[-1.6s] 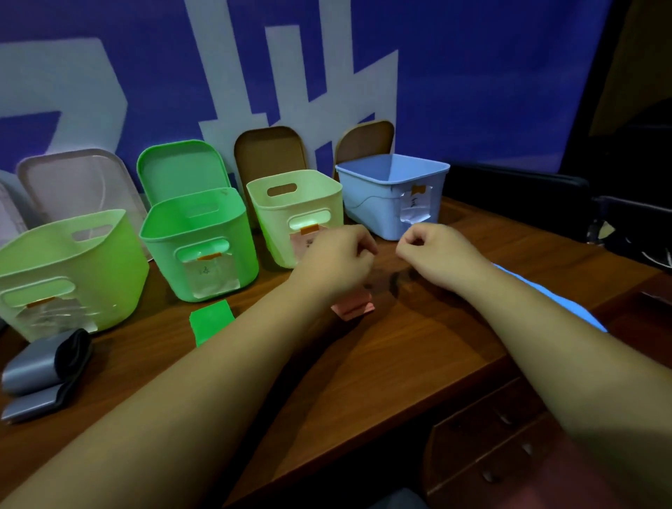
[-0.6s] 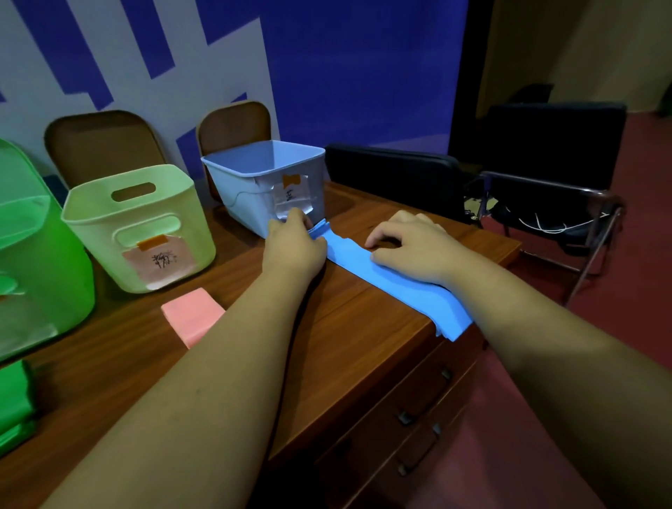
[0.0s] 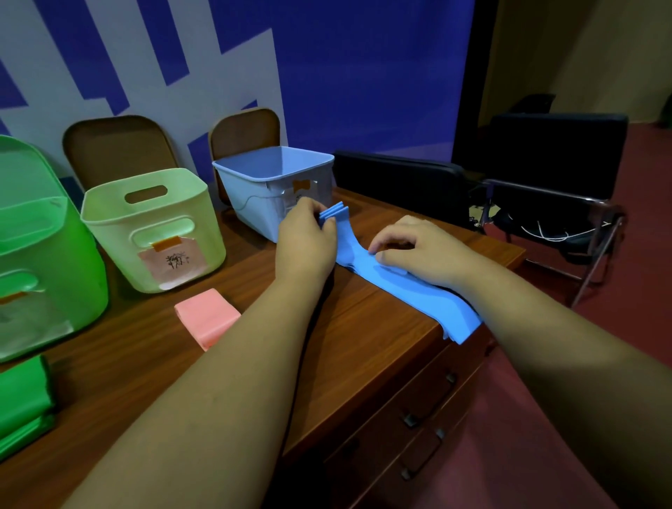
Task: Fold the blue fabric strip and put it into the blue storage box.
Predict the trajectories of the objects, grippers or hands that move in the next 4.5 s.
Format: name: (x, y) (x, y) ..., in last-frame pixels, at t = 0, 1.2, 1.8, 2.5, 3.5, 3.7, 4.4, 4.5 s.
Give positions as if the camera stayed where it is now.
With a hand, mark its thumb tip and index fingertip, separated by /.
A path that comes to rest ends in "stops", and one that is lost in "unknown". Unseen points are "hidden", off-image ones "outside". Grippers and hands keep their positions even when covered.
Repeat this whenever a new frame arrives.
blue fabric strip: (394, 281) (390, 283) (388, 284) (389, 286) (398, 283) (412, 290) (397, 291) (397, 291)
left hand: (326, 215)/(325, 211) (306, 230)/(310, 229) (298, 234)/(302, 234) (305, 237)/(305, 232) (354, 219)/(351, 208) (375, 250)/(377, 235) (358, 259)/(346, 254) (359, 262)/(347, 252)
right hand: (377, 253)/(369, 247) (375, 253)/(366, 255) (375, 253)/(363, 254) (373, 259)/(364, 256) (394, 233)/(378, 243) (401, 230)/(387, 244) stops

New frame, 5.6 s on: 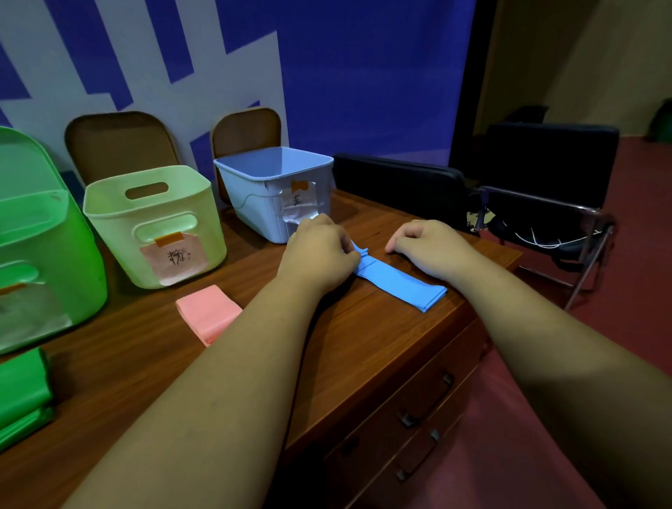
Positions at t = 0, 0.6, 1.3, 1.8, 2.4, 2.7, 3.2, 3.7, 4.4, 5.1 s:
blue fabric strip: (393, 279) (397, 282) (379, 270) (413, 280) (426, 288) (417, 279) (408, 280) (410, 281) (402, 274) (394, 255)
left hand: (358, 250)/(350, 251) (363, 252)/(357, 250) (345, 246)/(337, 211) (388, 248)/(403, 234) (424, 294)/(427, 276) (400, 273)/(419, 252) (400, 283)/(410, 257) (411, 290)/(416, 264) (373, 261)/(385, 246) (375, 245)/(375, 230)
right hand: (393, 239)/(385, 250) (394, 240)/(384, 250) (404, 239)/(404, 242) (439, 248)/(417, 244) (440, 246)/(421, 244) (441, 246)/(420, 244) (443, 242)/(421, 241) (446, 244)/(423, 244) (444, 254)/(423, 243) (414, 266)/(418, 269)

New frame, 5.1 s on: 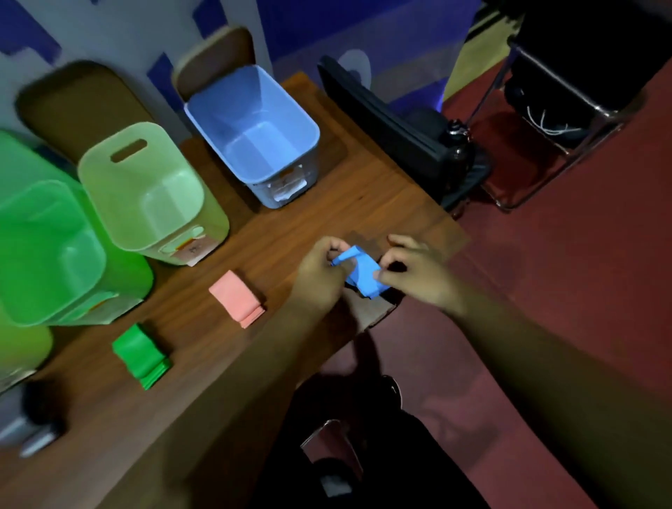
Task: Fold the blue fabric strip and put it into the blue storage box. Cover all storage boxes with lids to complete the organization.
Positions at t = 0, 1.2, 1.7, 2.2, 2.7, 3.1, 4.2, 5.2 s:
blue fabric strip: (362, 271) (251, 134) (273, 162) (279, 167) hidden hidden hidden (273, 165)
pink fabric strip: (236, 298) (236, 298) (236, 298) (253, 303) (238, 257) (136, 185) (174, 225) (177, 222)
green fabric strip: (142, 356) (142, 356) (142, 356) (142, 356) (142, 356) (142, 356) (143, 357) (106, 311)
left hand: (349, 266)/(349, 258) (249, 164)/(251, 166) (228, 252)/(232, 250) (227, 283)/(220, 264) (224, 258)/(223, 254) (139, 196)/(128, 199) (115, 344)/(119, 327) (101, 350)/(74, 341)
right hand: (377, 276)/(380, 275) (254, 118)/(241, 102) (270, 149)/(257, 148) (263, 152)/(258, 148) (208, 157)/(216, 167) (133, 147)/(145, 157) (148, 210)/(148, 208) (122, 311)/(142, 293)

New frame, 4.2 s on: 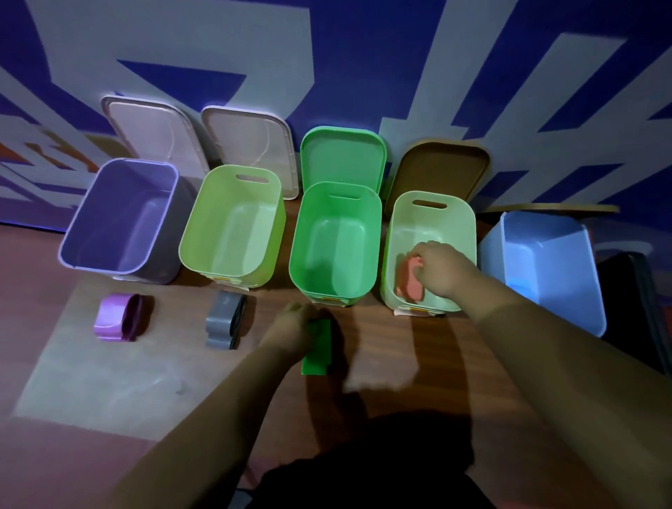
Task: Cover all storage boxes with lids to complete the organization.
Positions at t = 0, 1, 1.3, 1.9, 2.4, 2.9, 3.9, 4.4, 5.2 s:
green fabric strip: (317, 346) (369, 340) (384, 309) (326, 265) (326, 272) (320, 274) stops
gray fabric strip: (225, 319) (225, 319) (225, 319) (234, 324) (238, 322) (236, 331) (237, 251) stops
purple fabric strip: (118, 316) (118, 316) (118, 316) (118, 316) (118, 316) (118, 316) (118, 316) (126, 307) (138, 327)
left hand: (316, 327)/(321, 313) (349, 367)/(343, 349) (306, 376)/(302, 368) (229, 309)/(236, 301) (223, 337)/(234, 294) (232, 341)/(224, 318) (171, 320)/(176, 315) (124, 313)/(127, 302) (139, 334)/(119, 318)
right hand: (417, 265)/(413, 256) (385, 357)/(399, 351) (386, 324)/(379, 303) (327, 260)/(330, 246) (325, 267)/(325, 249) (309, 272)/(306, 274) (247, 260)/(237, 229) (235, 250)/(238, 233) (223, 250)/(222, 253)

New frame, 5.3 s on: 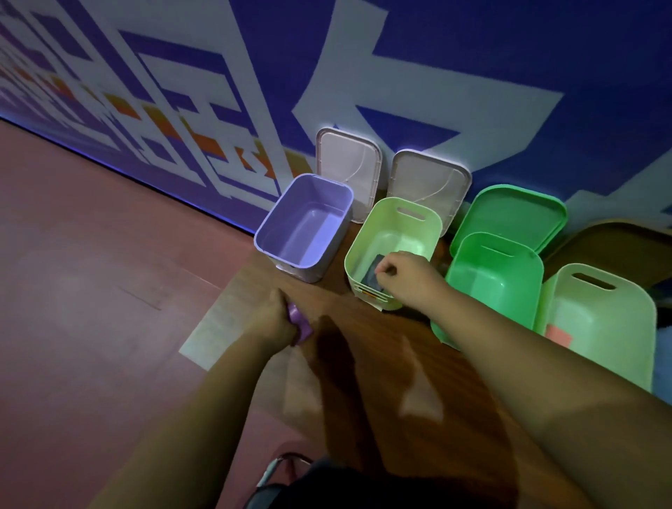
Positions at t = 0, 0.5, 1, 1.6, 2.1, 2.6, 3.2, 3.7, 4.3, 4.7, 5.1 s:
purple fabric strip: (298, 321) (357, 335) (334, 276) (286, 241) (285, 241) (290, 242) (290, 242) hidden hidden hidden hidden
pale pink lid: (349, 168) (349, 168) (349, 168) (349, 168) (349, 168) (340, 157) (307, 182) (315, 220) stops
pale pink lid: (428, 185) (428, 185) (428, 185) (428, 185) (428, 185) (428, 185) (428, 185) (428, 185) (428, 185) (414, 181) (417, 191)
left hand: (298, 334)/(286, 308) (358, 343)/(356, 320) (332, 285)/(334, 288) (258, 241)/(256, 246) (256, 250)/(262, 238) (262, 246)/(270, 232) (264, 250)/(273, 237) (268, 237)/(270, 238) (267, 227)/(265, 216) (348, 244)/(351, 238) (348, 262)/(350, 252)
right hand: (383, 276)/(378, 276) (375, 347)/(374, 322) (349, 278)/(356, 265) (299, 239)/(305, 234) (300, 226)/(304, 230) (353, 162)/(356, 141) (306, 199)/(306, 196) (295, 258)/(293, 252) (329, 230)/(323, 227) (424, 178)/(428, 154) (432, 180)/(432, 177)

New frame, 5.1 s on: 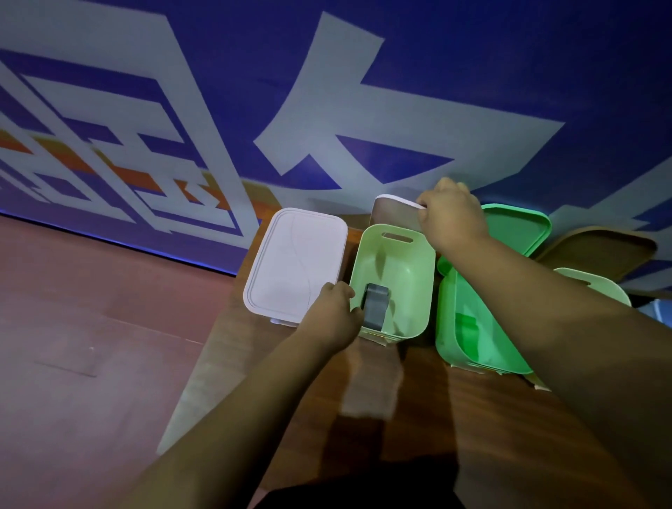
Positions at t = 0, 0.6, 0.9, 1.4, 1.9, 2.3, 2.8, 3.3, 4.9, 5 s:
pale pink lid: (402, 213) (398, 268) (399, 281) (400, 279) (408, 273) (400, 275) (396, 278) (399, 281) (407, 285) (407, 285)
green lid: (512, 229) (512, 229) (512, 229) (512, 229) (512, 229) (512, 229) (512, 229) (512, 229) (487, 297) (486, 297)
left hand: (354, 308)/(350, 293) (359, 330)/(349, 314) (374, 340)/(370, 323) (370, 328)/(356, 312) (391, 313)/(363, 299) (368, 318)/(355, 301) (356, 318)/(348, 310) (366, 314)/(348, 300) (450, 338)/(466, 354) (459, 331)/(473, 349)
right hand: (429, 207)/(426, 203) (409, 323)/(404, 313) (403, 337)/(393, 330) (412, 323)/(401, 313) (478, 278)/(468, 271) (447, 302)/(435, 285) (440, 301)/(432, 285) (470, 267)/(463, 254) (522, 362)/(508, 343) (520, 365)/(507, 345)

